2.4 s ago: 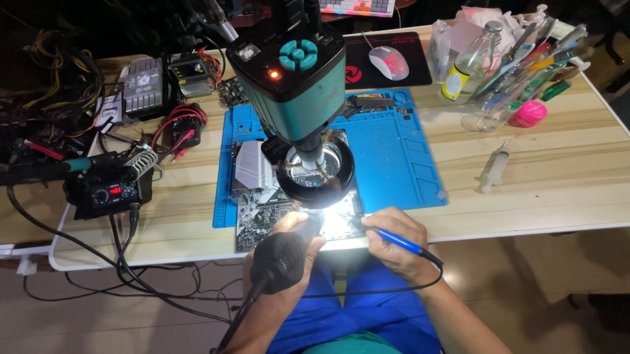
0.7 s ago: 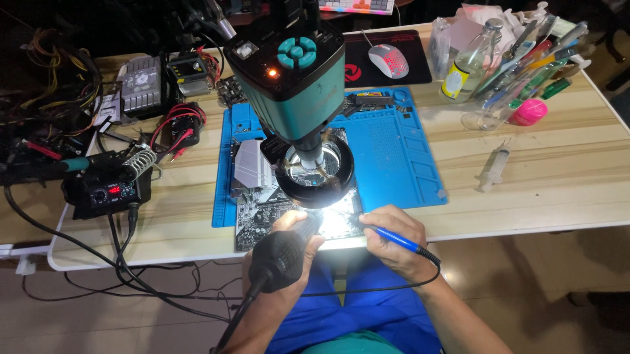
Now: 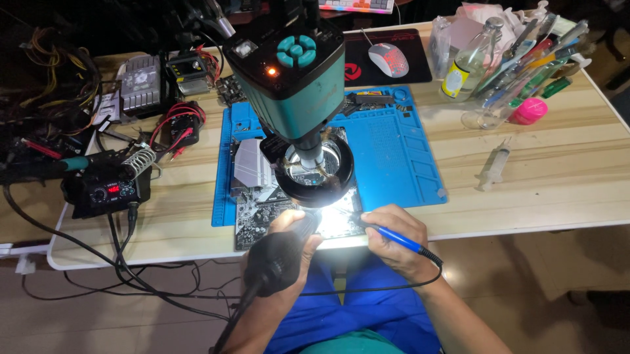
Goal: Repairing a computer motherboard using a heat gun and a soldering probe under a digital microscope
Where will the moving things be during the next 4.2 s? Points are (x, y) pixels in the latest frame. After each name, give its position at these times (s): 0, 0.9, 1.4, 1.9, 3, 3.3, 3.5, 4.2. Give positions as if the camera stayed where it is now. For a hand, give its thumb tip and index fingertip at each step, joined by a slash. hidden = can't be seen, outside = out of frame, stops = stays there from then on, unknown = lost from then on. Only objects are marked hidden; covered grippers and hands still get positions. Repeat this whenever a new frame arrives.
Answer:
black heat gun: (278, 257) (167, 299) (179, 305) (208, 283) (206, 285) (181, 308) (188, 304) (198, 291)
blue-handled soldering iron: (393, 236) (387, 233) (385, 237) (374, 242) (367, 243) (364, 243) (361, 251) (360, 255)
left hand: (322, 238)/(301, 214) (187, 307)/(159, 286) (195, 315)/(166, 294) (212, 291)/(202, 290) (220, 298)/(195, 272) (204, 309)/(181, 282) (205, 308)/(183, 282) (213, 304)/(188, 280)
right hand: (368, 225)/(364, 220) (370, 223)/(373, 209) (370, 225)/(370, 214) (354, 231)/(358, 215) (352, 230)/(357, 223) (352, 232)/(353, 229) (353, 236)/(349, 232) (352, 242)/(348, 238)

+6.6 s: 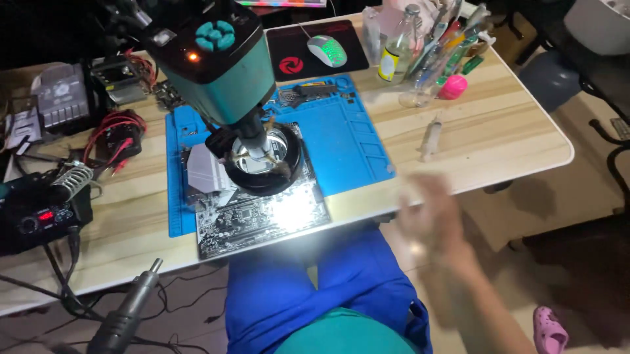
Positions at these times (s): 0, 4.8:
black heat gun: (120, 323) (186, 325)
clear plastic syringe: (432, 138) (418, 153)
left hand: (39, 316)/(93, 334) (176, 324)/(203, 332)
right hand: (400, 199)/(406, 178) (411, 179)/(427, 156)

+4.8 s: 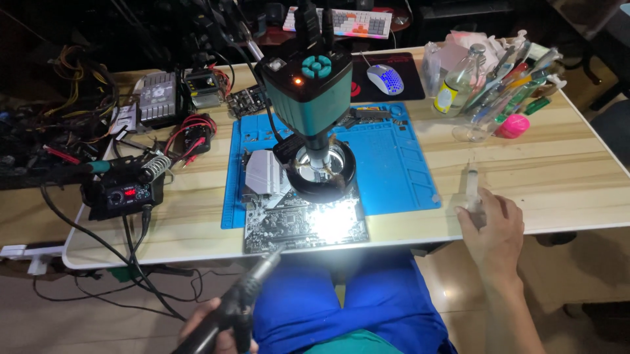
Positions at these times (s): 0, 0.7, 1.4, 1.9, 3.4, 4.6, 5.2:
black heat gun: (226, 311) (316, 324) (276, 305) (277, 282) (278, 251) (275, 242) (278, 241)
blue-handled soldering iron: hidden (368, 305) (388, 283) (386, 286) (396, 232) stops
left hand: (218, 308)/(240, 321) (351, 304)/(337, 277) (311, 286)/(292, 261) (305, 280)/(282, 253) (315, 239)/(303, 219) (320, 233)/(304, 215) (323, 233)/(306, 215)
right hand: (460, 212)/(480, 191) (359, 337)/(356, 319) (393, 291)/(400, 263) (375, 292)/(382, 273) (376, 225)/(371, 223) stops

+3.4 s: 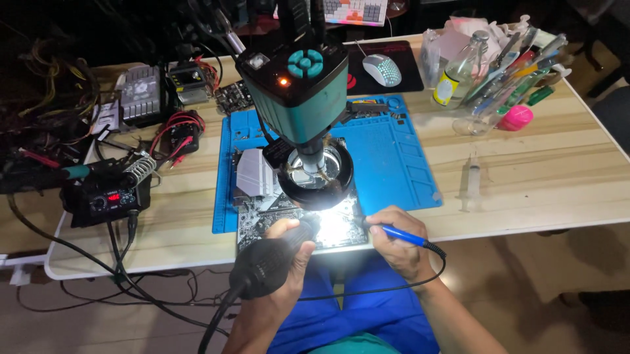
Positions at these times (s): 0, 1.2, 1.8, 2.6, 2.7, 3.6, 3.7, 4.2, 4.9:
black heat gun: (271, 260) (266, 251) (270, 249) (268, 245) stops

